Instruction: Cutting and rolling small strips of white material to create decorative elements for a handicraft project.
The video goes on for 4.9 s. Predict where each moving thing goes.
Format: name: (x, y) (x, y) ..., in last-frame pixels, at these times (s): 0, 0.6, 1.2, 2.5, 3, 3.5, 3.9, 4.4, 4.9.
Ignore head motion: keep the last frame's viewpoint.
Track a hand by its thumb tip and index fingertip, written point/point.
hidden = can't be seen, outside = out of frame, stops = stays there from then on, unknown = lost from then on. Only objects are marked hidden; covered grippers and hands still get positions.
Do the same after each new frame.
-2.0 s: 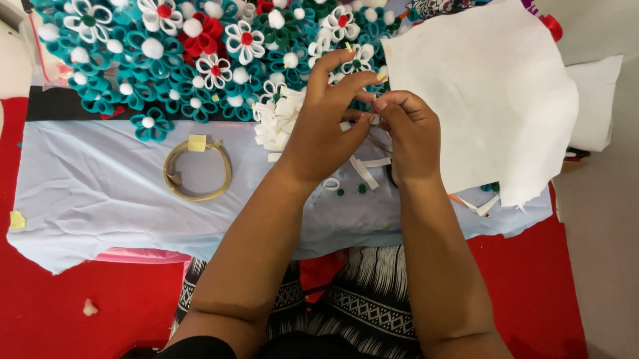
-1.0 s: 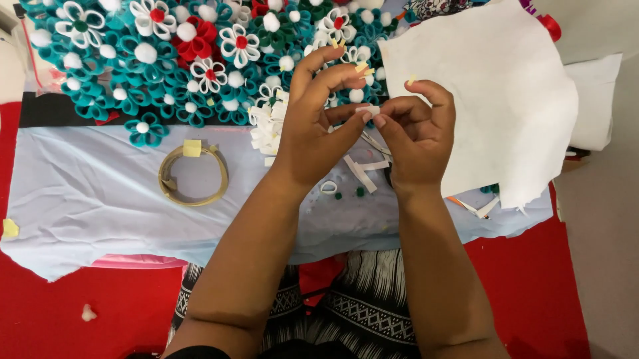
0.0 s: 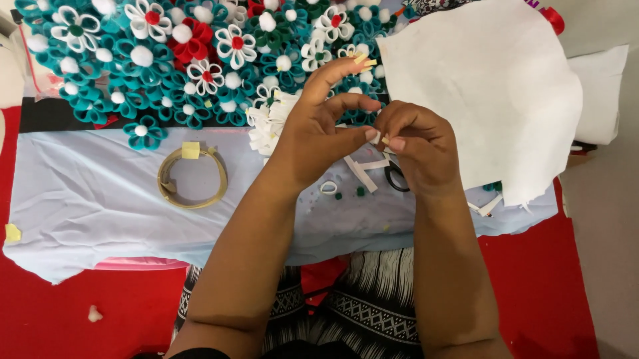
small white felt strip: (376, 138) (375, 142) (374, 143) (364, 111) (364, 112) (363, 108) (361, 108) (292, 119) hidden
left hand: (374, 140)/(365, 69) (374, 143)/(366, 72) (371, 142)/(365, 73) (367, 114)/(350, 69) (368, 116)/(360, 76) (360, 113)/(357, 74) (360, 114)/(358, 72) (291, 127)/(295, 62) (293, 87)/(284, 49)
right hand: (395, 144)/(393, 141) (383, 145)/(387, 142) (378, 145)/(382, 144) (374, 120)/(377, 114) (374, 121)/(374, 116) (390, 115)/(380, 105) (374, 114)/(373, 108) (362, 124)/(361, 101) (353, 145)/(350, 139)

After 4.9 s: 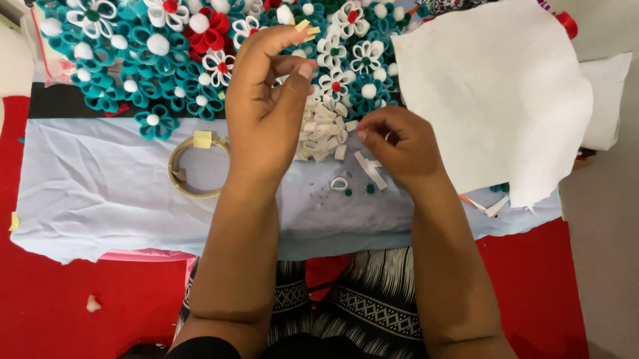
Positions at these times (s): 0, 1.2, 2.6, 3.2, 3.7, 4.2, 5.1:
small white felt strip: (375, 164) (375, 164) (402, 135) (391, 104) (395, 110) (387, 101) (379, 100)
left hand: (310, 73)/(304, 33) (287, 56)/(278, 29) (365, 97)/(367, 64) (379, 105)/(369, 61) (389, 117)/(378, 65) (383, 110)/(364, 52) (384, 110)/(369, 54)
right hand: (364, 137)/(361, 131) (385, 113)/(384, 103) (419, 119)/(419, 111) (405, 106)/(419, 95) (392, 109)/(409, 103) (403, 116)/(427, 79) (390, 111)/(427, 78)

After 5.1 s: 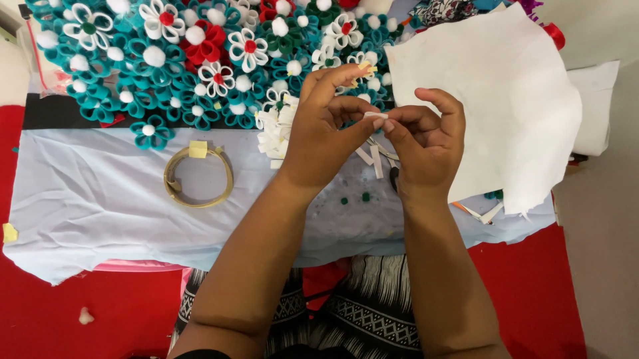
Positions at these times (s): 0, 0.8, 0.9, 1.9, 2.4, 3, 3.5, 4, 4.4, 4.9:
small white felt strip: (376, 116) (381, 139) (380, 133) (376, 119) (374, 117) (375, 119) (373, 112) stops
left hand: (381, 124)/(366, 70) (382, 147)/(399, 111) (383, 138)/(394, 97) (378, 131)/(366, 67) (377, 127)/(365, 71) (382, 131)/(369, 72) (377, 121)/(362, 68) (379, 123)/(366, 72) (377, 119)/(364, 70) (384, 118)/(371, 72)
right hand: (386, 124)/(422, 93) (416, 116)/(411, 115) (419, 119)/(416, 116) (392, 127)/(393, 124) (391, 126)/(391, 124) (390, 122)/(391, 121) (383, 126)/(385, 117) (379, 126)/(382, 125) (386, 129)/(384, 121) (394, 123)/(388, 120)

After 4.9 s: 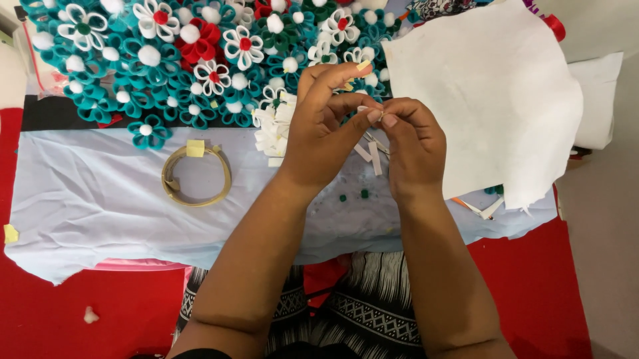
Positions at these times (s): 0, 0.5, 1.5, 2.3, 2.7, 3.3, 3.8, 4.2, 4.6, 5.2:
small white felt strip: (368, 110) (374, 114) (379, 116) (290, 103) hidden hidden hidden hidden hidden hidden
small white felt strip: (362, 153) (362, 153) (362, 153) (362, 153) (362, 153) (353, 145) (373, 115) (371, 119) (367, 108) (374, 111)
left hand: (381, 115)/(367, 68) (382, 122)/(371, 73) (371, 115)/(362, 72) (287, 110)/(284, 58) (273, 107)/(284, 58) (348, 106)/(340, 56) (379, 130)/(375, 78) (370, 128)/(372, 82) (358, 108)/(343, 61) (370, 107)/(359, 67)
right hand: (392, 119)/(385, 117) (389, 122)/(389, 117) (388, 117)/(387, 117) (353, 131)/(349, 127) (362, 127)/(357, 121) (362, 157)/(364, 155) (379, 129)/(378, 127) (382, 129)/(376, 125) (384, 121)/(376, 108) (376, 116)/(377, 116)

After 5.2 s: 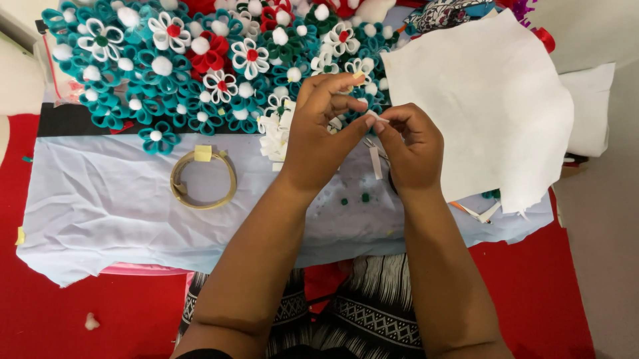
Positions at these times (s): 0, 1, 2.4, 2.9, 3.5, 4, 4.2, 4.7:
small white felt strip: (376, 118) (378, 122) (382, 117) (379, 116) (380, 119) (370, 123) (372, 131) (373, 135)
left hand: (373, 115)/(362, 78) (372, 115)/(362, 75) (377, 123)/(352, 66) (375, 120)/(356, 72) (380, 128)/(364, 80) (370, 129)/(373, 88) (371, 135)/(386, 108) (366, 140)/(388, 119)
right hand: (378, 124)/(379, 123) (364, 130)/(386, 122) (392, 122)/(387, 115) (386, 124)/(382, 117) (390, 121)/(384, 117) (391, 122)/(391, 111) (407, 116)/(399, 105) (406, 120)/(405, 111)

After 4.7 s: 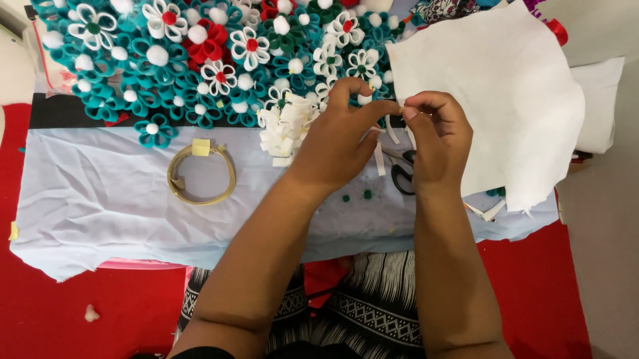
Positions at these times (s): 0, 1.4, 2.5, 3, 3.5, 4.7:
small white felt strip: (377, 130) (369, 115) (373, 109) (379, 114) (380, 113) (388, 126)
left hand: (369, 135)/(393, 113) (373, 122)/(363, 68) (378, 117)/(365, 70) (380, 119)/(367, 72) (382, 118)/(370, 70) (393, 131)/(388, 85)
right hand: (411, 114)/(410, 104) (385, 122)/(388, 119) (386, 118)/(388, 112) (381, 122)/(380, 120) (392, 120)/(387, 117) (397, 129)/(393, 125)

